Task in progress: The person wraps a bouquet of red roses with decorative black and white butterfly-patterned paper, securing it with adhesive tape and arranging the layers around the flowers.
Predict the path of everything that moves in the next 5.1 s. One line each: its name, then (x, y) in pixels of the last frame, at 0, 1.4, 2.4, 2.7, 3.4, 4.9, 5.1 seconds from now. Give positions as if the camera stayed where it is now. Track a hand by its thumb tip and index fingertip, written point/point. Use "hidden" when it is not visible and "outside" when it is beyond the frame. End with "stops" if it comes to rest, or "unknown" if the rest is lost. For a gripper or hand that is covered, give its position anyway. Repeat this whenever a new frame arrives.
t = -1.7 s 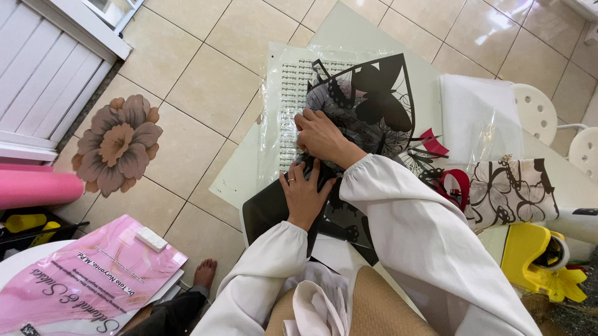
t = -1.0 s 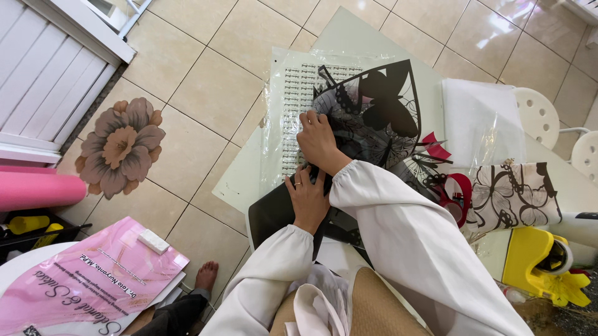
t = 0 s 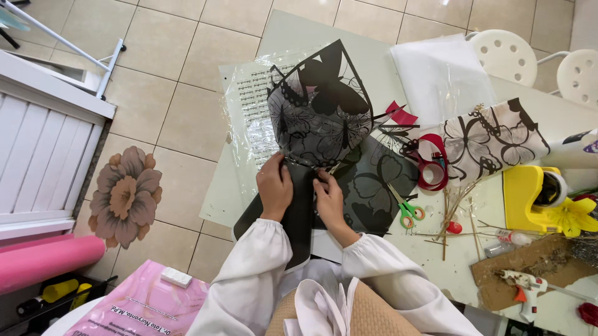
wrapped red rose bouquet: (310, 140) (331, 156) (337, 150) (334, 160) (330, 154) stops
left hand: (284, 166)/(284, 154) (276, 161)/(274, 153) (308, 168)/(304, 157) (299, 170)/(296, 164) (303, 179)/(279, 174) (511, 227)/(513, 229) (514, 229)/(519, 233)
right hand: (316, 179)/(321, 172) (335, 155)/(331, 138) (321, 173)/(331, 160) (340, 203)/(347, 191) (536, 215)/(542, 213) (548, 317)/(545, 313) (543, 314)/(541, 310)

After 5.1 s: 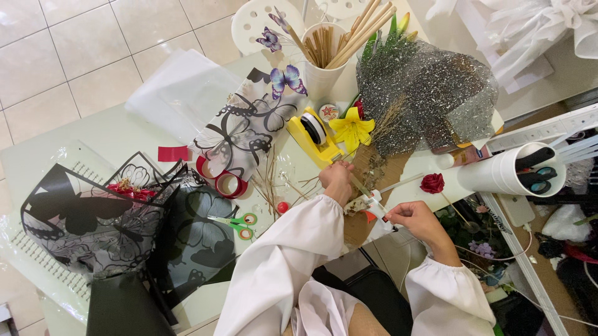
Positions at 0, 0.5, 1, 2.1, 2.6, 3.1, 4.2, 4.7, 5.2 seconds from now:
wrapped red rose bouquet: (107, 245) (107, 245) (107, 245) (107, 245) (124, 242) (127, 243) (57, 246) (73, 237) (65, 245)
translucent butterfly-patterned sheet: (198, 238) (198, 238) (198, 238) (198, 238) (198, 238) (198, 238) (198, 238) (198, 238) (167, 235)
long strip of clear tape: (365, 190) (370, 177) (177, 268) (123, 265) (136, 263) (135, 262) hidden hidden hidden
left hand: (339, 161)/(343, 162) (343, 148)/(343, 145) (121, 283)/(108, 291) (80, 272)/(70, 275) (106, 265)/(96, 270) (111, 266)/(106, 260) (64, 292)/(72, 268) (89, 280)/(101, 253) (75, 282)/(84, 273)
right hand: (385, 219)/(383, 216) (395, 209)/(395, 201) (222, 262)/(222, 258) (151, 255)/(160, 253) (153, 257)/(161, 257) (147, 258)/(165, 251) (97, 274)/(107, 257) (79, 285)/(93, 251) (177, 217)/(181, 199)

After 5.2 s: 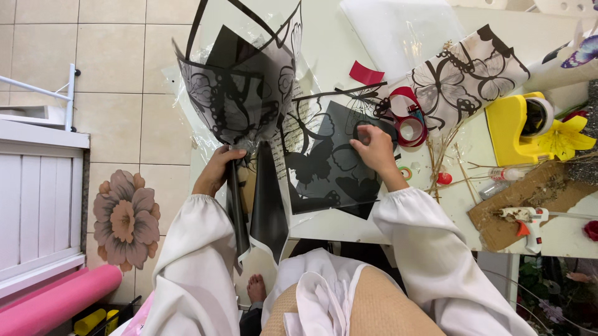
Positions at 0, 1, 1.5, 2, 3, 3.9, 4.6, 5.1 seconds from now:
wrapped red rose bouquet: (245, 117) (254, 124) (260, 134) stops
translucent butterfly-patterned sheet: (335, 154) (409, 86) (528, 100) (527, 123) (401, 191) (387, 176) (383, 173) (360, 181)
glossy black wrapping sheet: (348, 157) (399, 106) (432, 120) stops
left hand: (243, 154)/(242, 149) (253, 157)/(230, 143) (264, 177)/(213, 167) (440, 205)/(430, 169) (327, 219)/(327, 211) (365, 225)/(352, 207) (373, 226)/(351, 206) (376, 226)/(350, 206)
right hand: (350, 142)/(358, 128) (471, 68)/(487, 74) outside outside (428, 235)/(429, 235) (407, 174)/(415, 180) (406, 175)/(418, 162) (354, 128)/(354, 116)

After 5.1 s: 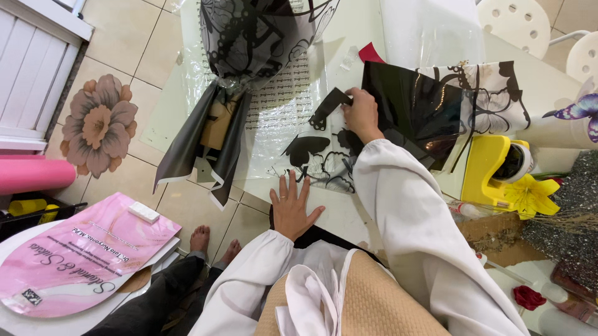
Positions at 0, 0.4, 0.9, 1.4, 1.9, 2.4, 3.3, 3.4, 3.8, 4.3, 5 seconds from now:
translucent butterfly-patterned sheet: (322, 149) (352, 163) (350, 169) (350, 167) (362, 168) (364, 168) (361, 167) (355, 165) (369, 165) stops
left hand: (325, 206)/(308, 177) (326, 207)/(309, 178) (327, 210)/(309, 179) (329, 211)/(312, 175) (330, 208)/(311, 175) (330, 210)/(311, 175) (328, 210)/(310, 175) (329, 212)/(312, 176) (332, 213)/(312, 176) (337, 210)/(319, 170) (335, 211)/(318, 171)
right hand: (343, 105)/(348, 94) (381, 158)/(375, 159) (382, 165)/(374, 166) (379, 182)/(371, 171) (515, 214)/(519, 211) (500, 190)/(503, 195) (481, 194)/(493, 190) (409, 187)/(416, 174) (355, 184)/(345, 167) (341, 172)/(338, 171) (335, 170)/(343, 171)

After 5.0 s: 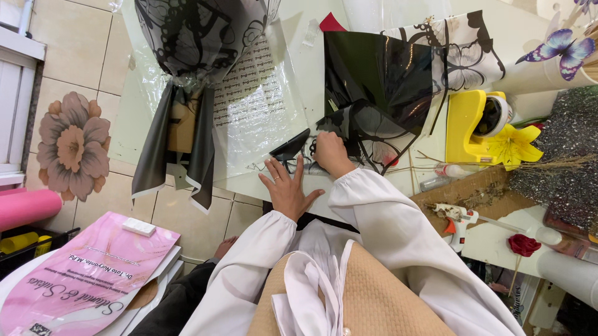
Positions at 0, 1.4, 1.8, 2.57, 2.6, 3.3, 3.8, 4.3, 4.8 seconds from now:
translucent butterfly-patterned sheet: (350, 140) (348, 145) (348, 148) (339, 143) (335, 141) (337, 143) (334, 143) (335, 143) (350, 162)
left hand: (323, 193)/(299, 155) (325, 190)/(300, 155) (324, 190)/(300, 156) (322, 191)/(299, 157) (323, 191)/(299, 157) (312, 192)/(276, 163) (280, 193)/(262, 159) (280, 191)/(275, 162) (252, 167)/(267, 144)
right hand: (317, 152)/(325, 151) (483, 150)/(485, 153) (488, 170)/(492, 172) (355, 150)/(353, 144) (334, 152)/(332, 146) (282, 159)/(280, 158) (282, 162)/(279, 145) (287, 163)/(279, 138) (276, 148)/(271, 143)

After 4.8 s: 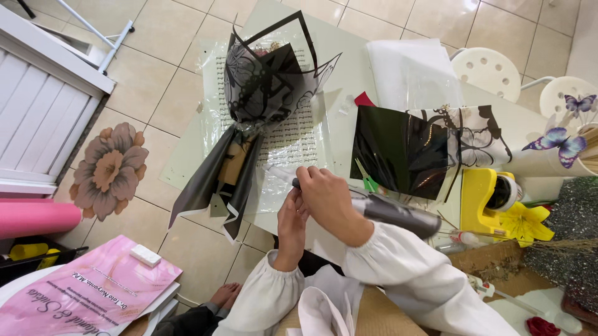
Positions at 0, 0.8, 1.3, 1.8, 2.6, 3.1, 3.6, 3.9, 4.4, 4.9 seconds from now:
translucent butterfly-patterned sheet: (374, 207) (343, 199) (320, 179) (257, 188) (227, 186) (223, 196) (218, 184) (216, 174) (218, 175) (217, 184)
left hand: (290, 199)/(302, 183) (331, 127)/(322, 111) (309, 140)/(314, 113) (250, 106)/(250, 102) (231, 133)/(230, 123) (232, 136)/(231, 133) (232, 119)/(226, 118) (227, 125)/(229, 114) (225, 129)/(228, 120) (229, 131)/(227, 125)
right hand: (309, 188)/(306, 182) (366, 157)/(365, 123) (342, 145)/(343, 115) (280, 115)/(285, 109) (252, 135)/(257, 132) (255, 143)/(261, 141) (261, 132)/(265, 132) (248, 146)/(256, 129) (250, 141)/(256, 135) (248, 148)/(257, 141)

